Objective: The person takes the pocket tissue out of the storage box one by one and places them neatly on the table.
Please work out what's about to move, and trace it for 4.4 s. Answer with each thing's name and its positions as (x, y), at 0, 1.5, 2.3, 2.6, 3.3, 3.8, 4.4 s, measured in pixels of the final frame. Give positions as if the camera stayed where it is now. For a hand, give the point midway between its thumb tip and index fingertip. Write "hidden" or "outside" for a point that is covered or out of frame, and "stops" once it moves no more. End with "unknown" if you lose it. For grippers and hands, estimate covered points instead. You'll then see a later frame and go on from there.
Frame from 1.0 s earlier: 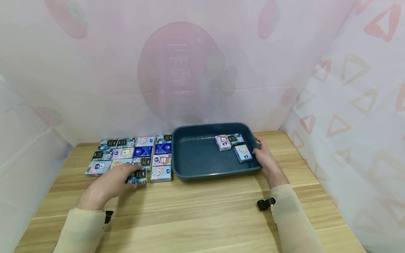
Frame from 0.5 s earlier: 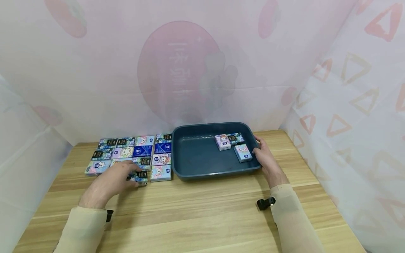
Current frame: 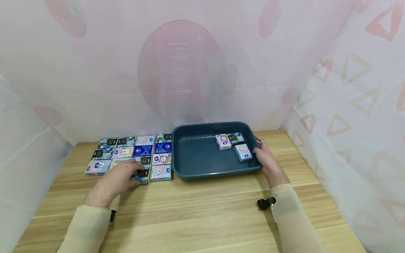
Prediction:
left hand: (137, 177) (162, 169) (197, 166) (210, 164) (232, 156) (240, 155) (239, 156)

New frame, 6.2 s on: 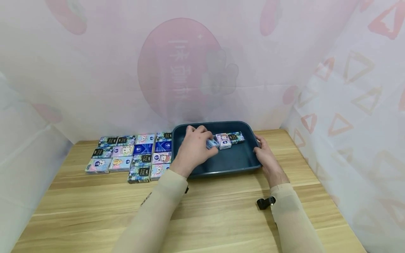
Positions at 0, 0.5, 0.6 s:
light blue cartoon tissue pack: (211, 143) (185, 141) (180, 141)
left hand: (209, 144) (183, 140) (180, 141)

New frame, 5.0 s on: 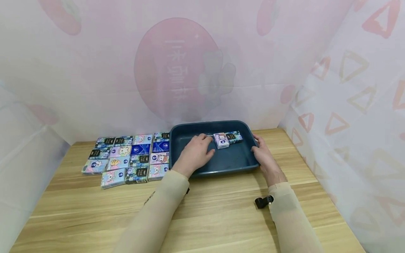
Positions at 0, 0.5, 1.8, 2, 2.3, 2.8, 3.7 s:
pink and purple cartoon tissue pack: (221, 141) (221, 140) (219, 147) (220, 149) (217, 151) (211, 155) (173, 146)
left hand: (208, 145) (223, 146) (216, 149) (219, 149) (215, 153) (210, 153) (174, 144)

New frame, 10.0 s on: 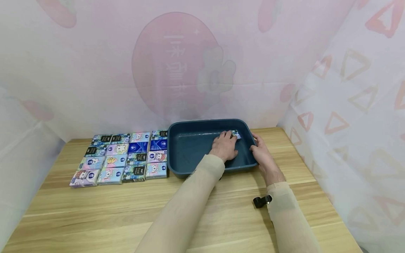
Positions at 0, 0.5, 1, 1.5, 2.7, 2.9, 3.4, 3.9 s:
black and blue floral tissue pack: (232, 136) (233, 139) (231, 150) (220, 157) (169, 160) (158, 168) (154, 188) (158, 185)
left hand: (232, 142) (234, 142) (230, 147) (217, 155) (169, 163) (159, 170) (154, 190) (158, 186)

